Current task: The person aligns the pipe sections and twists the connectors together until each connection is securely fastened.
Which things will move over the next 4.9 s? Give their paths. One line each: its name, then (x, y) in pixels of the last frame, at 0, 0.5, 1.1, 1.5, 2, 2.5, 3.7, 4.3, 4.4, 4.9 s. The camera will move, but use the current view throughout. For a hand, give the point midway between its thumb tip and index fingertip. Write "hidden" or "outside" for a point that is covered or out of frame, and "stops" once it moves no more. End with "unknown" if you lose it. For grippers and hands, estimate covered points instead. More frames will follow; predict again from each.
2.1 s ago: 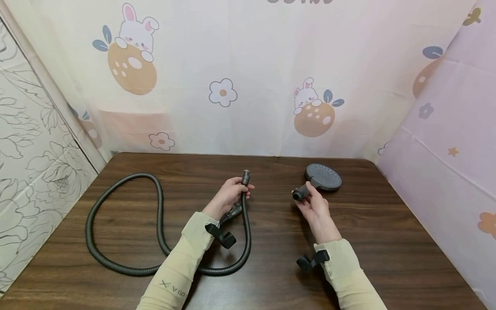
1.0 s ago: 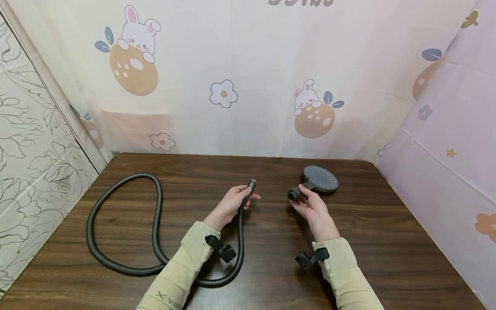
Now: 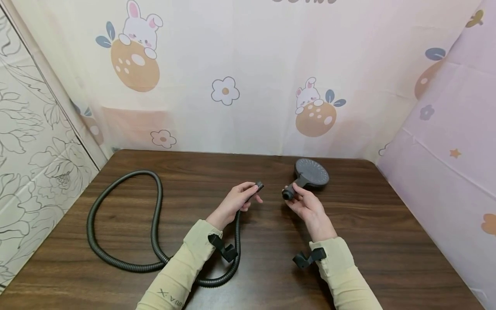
gray handheld shower head: (305, 179) (308, 176) (308, 171) (305, 169) (304, 166) (305, 162) (305, 160) (304, 156) stops
right hand: (304, 184) (301, 183) (300, 182) (299, 180) (297, 178) (294, 175) (290, 172) stops

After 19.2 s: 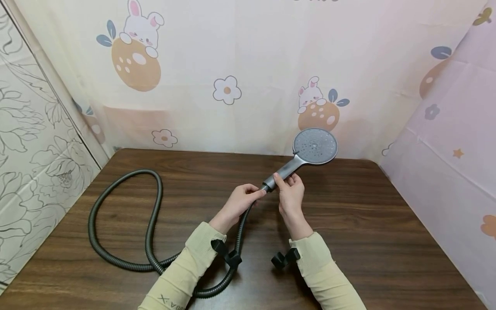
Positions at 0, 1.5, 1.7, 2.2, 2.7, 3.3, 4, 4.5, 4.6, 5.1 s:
gray handheld shower head: (303, 157) (305, 157) (304, 156) (301, 161) (296, 165) (294, 172) (292, 177) stops
right hand: (288, 171) (287, 172) (286, 172) (286, 174) (284, 179) (284, 185) (284, 189) (285, 190) stops

